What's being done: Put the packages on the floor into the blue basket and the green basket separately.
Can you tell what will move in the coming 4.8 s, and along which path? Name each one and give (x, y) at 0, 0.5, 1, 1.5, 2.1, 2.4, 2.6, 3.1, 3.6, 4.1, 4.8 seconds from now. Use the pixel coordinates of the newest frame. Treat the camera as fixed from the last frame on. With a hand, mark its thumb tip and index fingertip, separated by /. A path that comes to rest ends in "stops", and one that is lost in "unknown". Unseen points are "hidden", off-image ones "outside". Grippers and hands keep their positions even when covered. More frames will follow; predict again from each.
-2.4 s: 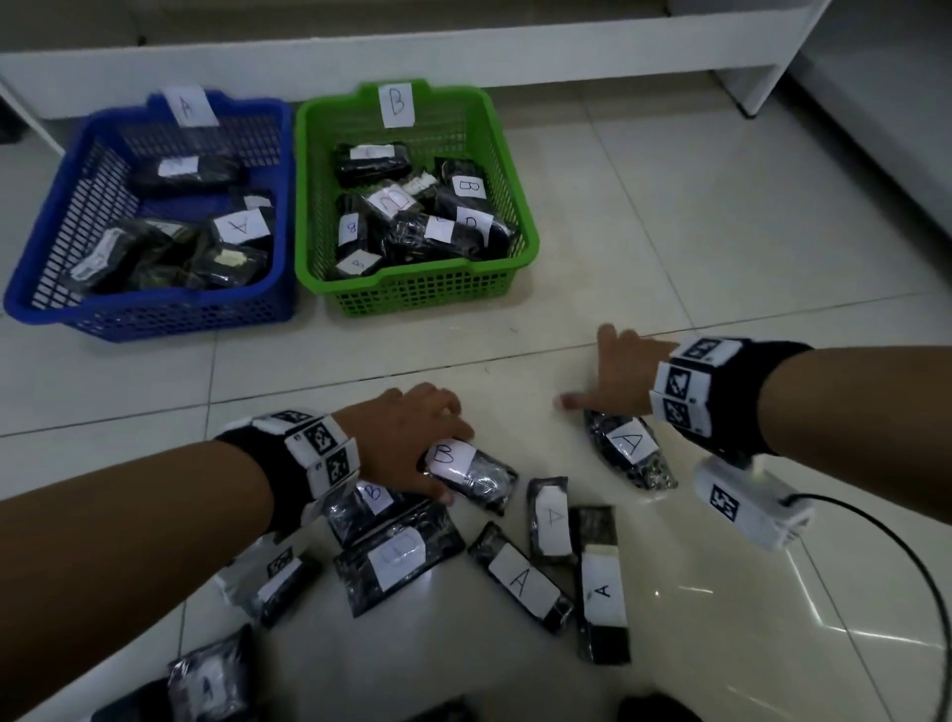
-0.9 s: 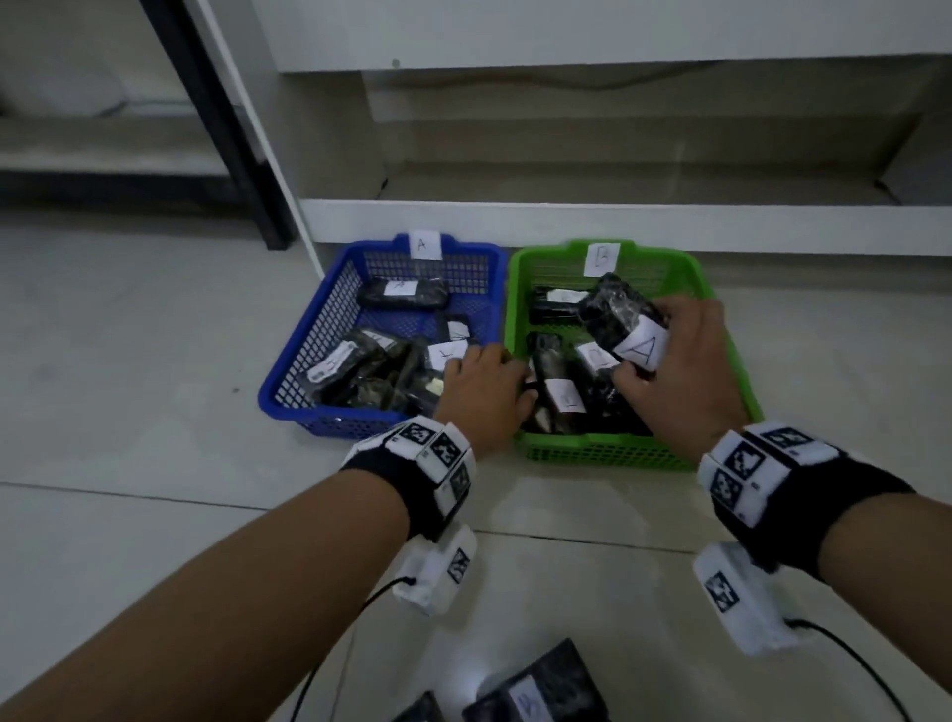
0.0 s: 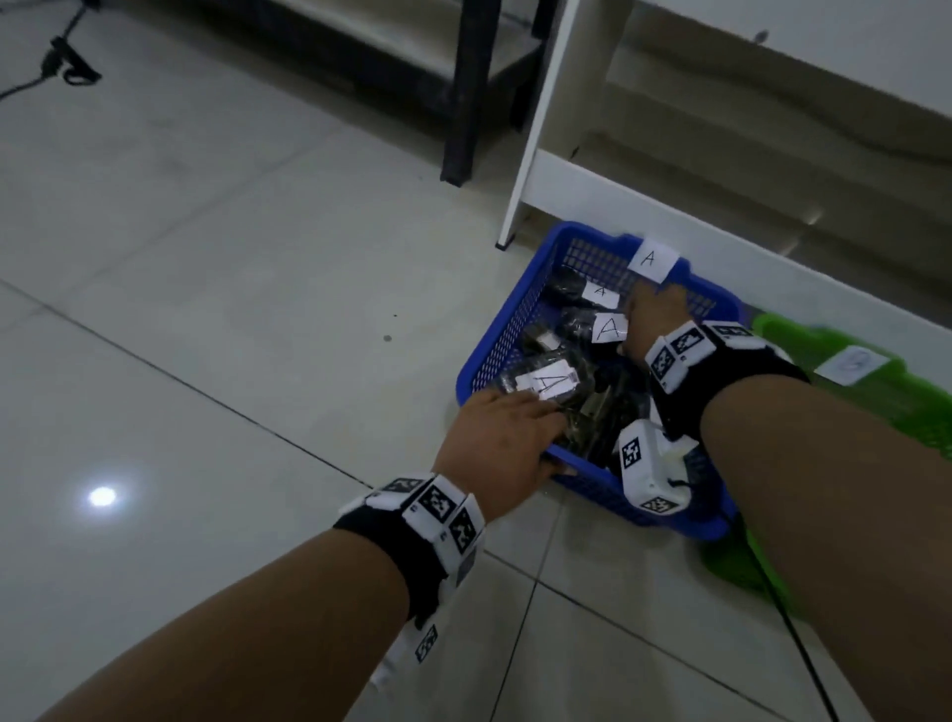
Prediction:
small square black package labelled B: outside outside outside outside outside (853, 577) (900, 513) (862, 435) (841, 438) (829, 450) (829, 450)
black package with blue letter B: outside outside outside outside outside outside outside outside (921, 495) (936, 512) (936, 512)
left hand: (564, 470)/(552, 442) (576, 471)/(550, 438) outside/(579, 660) outside outside/(699, 687) (857, 601)/(846, 523) (898, 529)/(880, 461) (870, 416)/(849, 428) (846, 451)/(794, 446) outside outside
right hand: (627, 335)/(636, 308) (610, 369)/(616, 340) outside/(652, 717) outside outside outside outside outside (926, 541)/(909, 522) outside outside

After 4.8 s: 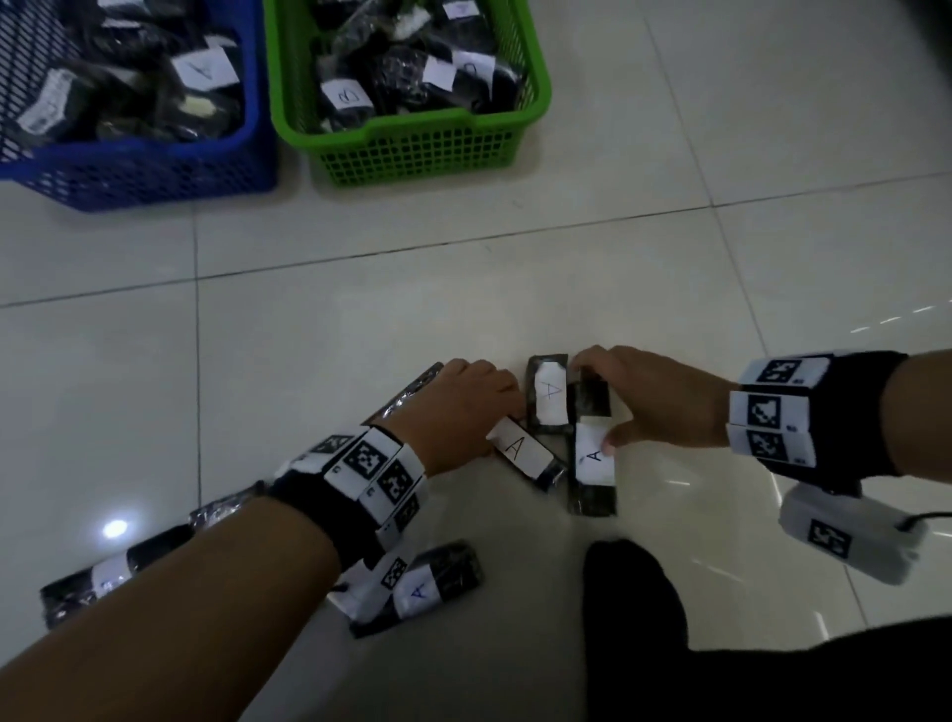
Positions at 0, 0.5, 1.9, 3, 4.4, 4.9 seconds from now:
flat black package with faint white label: (409, 393) (409, 393) (409, 393) (409, 393) (297, 55) (334, 83)
slim black package labelled A: (524, 451) (508, 408) (131, 111) hidden (127, 105) (127, 105)
small black package with faint letter A: (549, 393) (549, 393) (549, 393) (549, 393) (440, 117) (453, 89)
long black package labelled A: (593, 447) (598, 409) outside (218, 14) stops
left hand: (506, 440)/(527, 409) (480, 413)/(487, 383) (126, 124)/(111, 117) (179, 147)/(178, 119) (320, 93)/(282, 47) (363, 100)/(334, 69)
right hand: (598, 451)/(573, 370) (607, 408)/(582, 350) outside (275, 77)/(266, 46) (445, 160)/(471, 91) (455, 129)/(487, 72)

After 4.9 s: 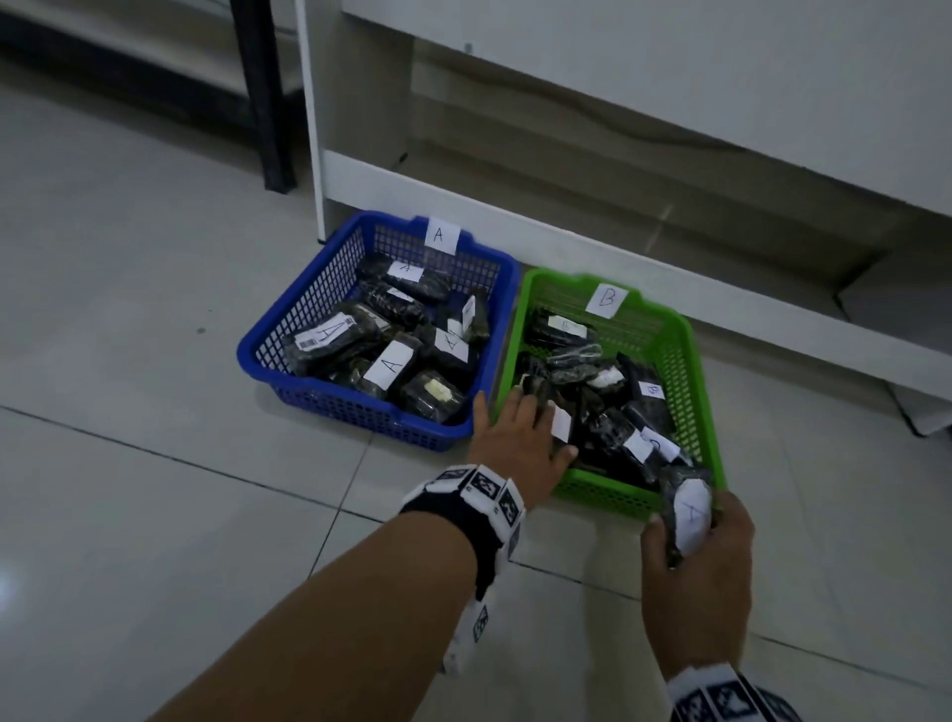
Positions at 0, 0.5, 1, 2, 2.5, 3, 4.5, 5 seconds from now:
small black package with faint letter A: (689, 514) (507, 327) (442, 309) (452, 322) stops
square shiny package labelled A: outside outside outside outside outside outside (365, 374) (365, 374)
long black package labelled B: outside outside outside outside outside outside (547, 344) (592, 316)
left hand: (572, 443)/(550, 400) (400, 379)/(397, 349) (372, 413)/(390, 404) (237, 694)/(291, 649) outside outside (504, 400)/(493, 316) (543, 486)/(543, 399)
right hand: (657, 519)/(702, 491) (509, 350)/(521, 320) (455, 323)/(454, 307) (348, 603)/(341, 560) outside outside (564, 335)/(558, 332) (606, 311)/(612, 312)

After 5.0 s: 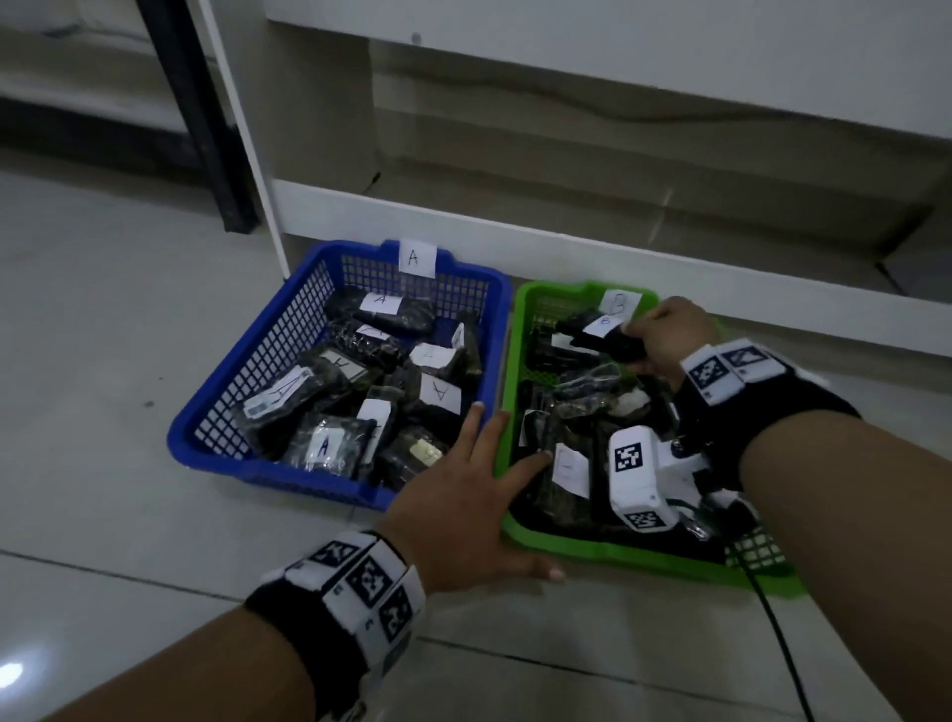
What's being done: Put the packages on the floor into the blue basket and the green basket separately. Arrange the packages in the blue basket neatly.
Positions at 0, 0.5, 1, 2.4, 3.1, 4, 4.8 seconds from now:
long black package labelled B: (602, 330) (551, 365) (553, 384) (553, 384) hidden hidden hidden
wide black package with large letter B: outside outside outside outside (670, 340) (648, 360) (583, 344)
black package with blue letter A: outside outside outside outside (829, 416) (742, 369) (413, 312)
left hand: (565, 571)/(553, 447) (563, 574)/(544, 442) (501, 692)/(543, 588) outside (671, 379)/(645, 311) (652, 365)/(629, 353) (326, 347)/(339, 356)
right hand: (619, 323)/(627, 323) (563, 372)/(575, 373) (570, 536)/(561, 506) outside/(577, 716) (816, 454)/(833, 403) (719, 400)/(739, 353) (415, 334)/(434, 296)

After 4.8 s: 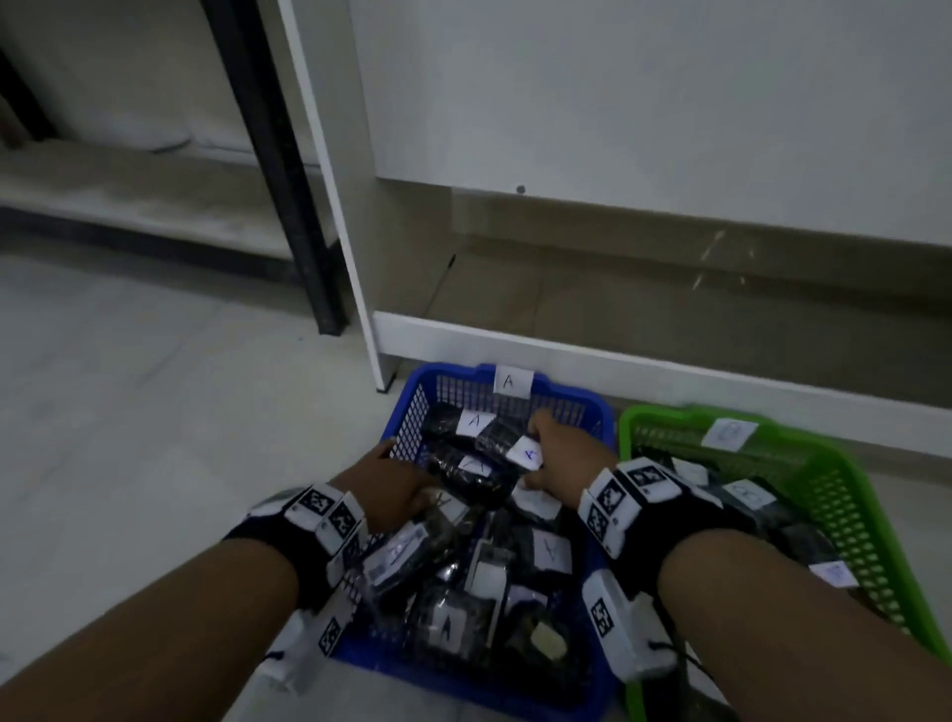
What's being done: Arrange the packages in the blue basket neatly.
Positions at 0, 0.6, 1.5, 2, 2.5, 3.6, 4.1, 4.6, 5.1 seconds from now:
long black package labelled A: (561, 460) (561, 460) (561, 460) (561, 460) (555, 469) (539, 453) (535, 440) stops
black package with blue letter A: (512, 447) (540, 458) (465, 488) (490, 492) stops
dark package with beige label A: (448, 509) (448, 509) (448, 509) (448, 509) (448, 509) (448, 509) (448, 509) (444, 496) (439, 478)
left hand: (431, 490)/(439, 489) (473, 463)/(483, 441) (441, 465)/(456, 411) (467, 481)/(486, 432) (462, 463)/(477, 433) (434, 442)/(449, 415) (442, 454)/(458, 438) (427, 504)/(462, 481) (428, 514)/(486, 461)
right hand: (519, 479)/(533, 431) (543, 477)/(541, 454) (522, 504)/(518, 509) (576, 459)/(579, 446) (552, 481)/(561, 441) (554, 462)/(544, 437) (547, 439)/(543, 427) (557, 447)/(536, 425) (557, 443)/(540, 421)

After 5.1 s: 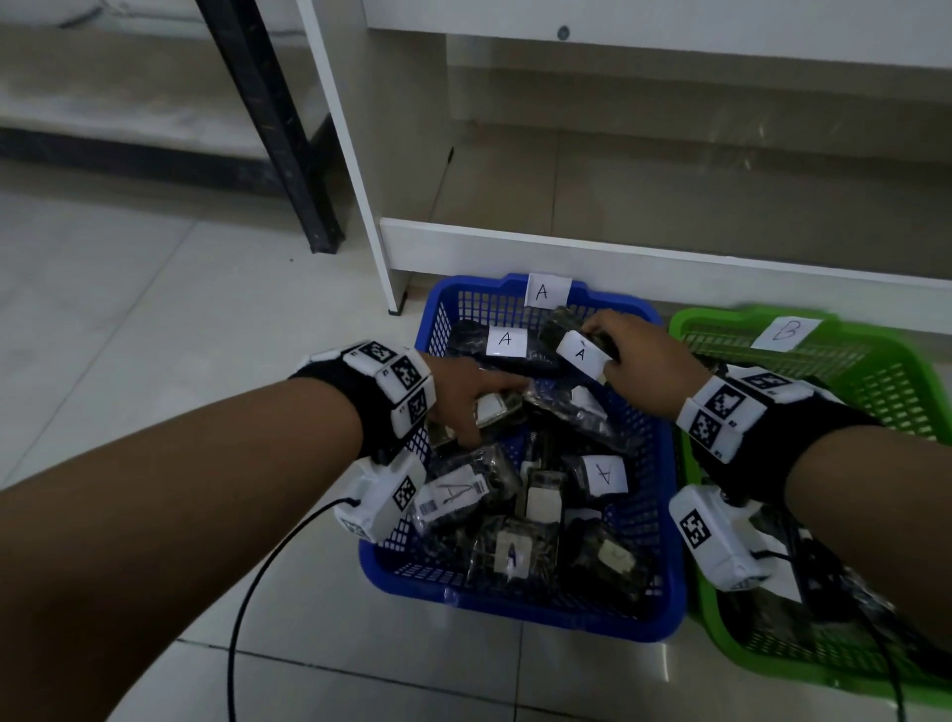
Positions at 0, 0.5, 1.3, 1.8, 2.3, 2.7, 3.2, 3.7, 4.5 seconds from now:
crinkled black package labelled A: hidden hidden (496, 387) (492, 386) (492, 386) (492, 386) (492, 386) (498, 379) (507, 369)
long black package labelled A: (583, 354) (574, 370) (572, 383) (569, 383) (509, 393) (479, 460) stops
black package with barcode label A: (457, 491) (457, 491) (457, 491) (459, 472) (443, 349) (456, 318) (581, 342) (610, 346) (590, 350)
dark package with beige label A: (492, 409) (473, 428) stops
left hand: (471, 444)/(524, 384) (512, 369)/(454, 362) (453, 431)/(461, 405) (503, 475)/(510, 441) (469, 314)/(463, 328) (478, 270)/(470, 300) (559, 338)/(549, 313) (558, 446)/(580, 406) (483, 395)/(485, 353)
right hand: (606, 360)/(584, 336) (602, 372)/(574, 348) (597, 379)/(567, 357) (593, 381)/(566, 356) (522, 393)/(526, 376) (502, 435)/(487, 410) (572, 326)/(585, 286) (621, 341)/(618, 307) (610, 336)/(597, 303)

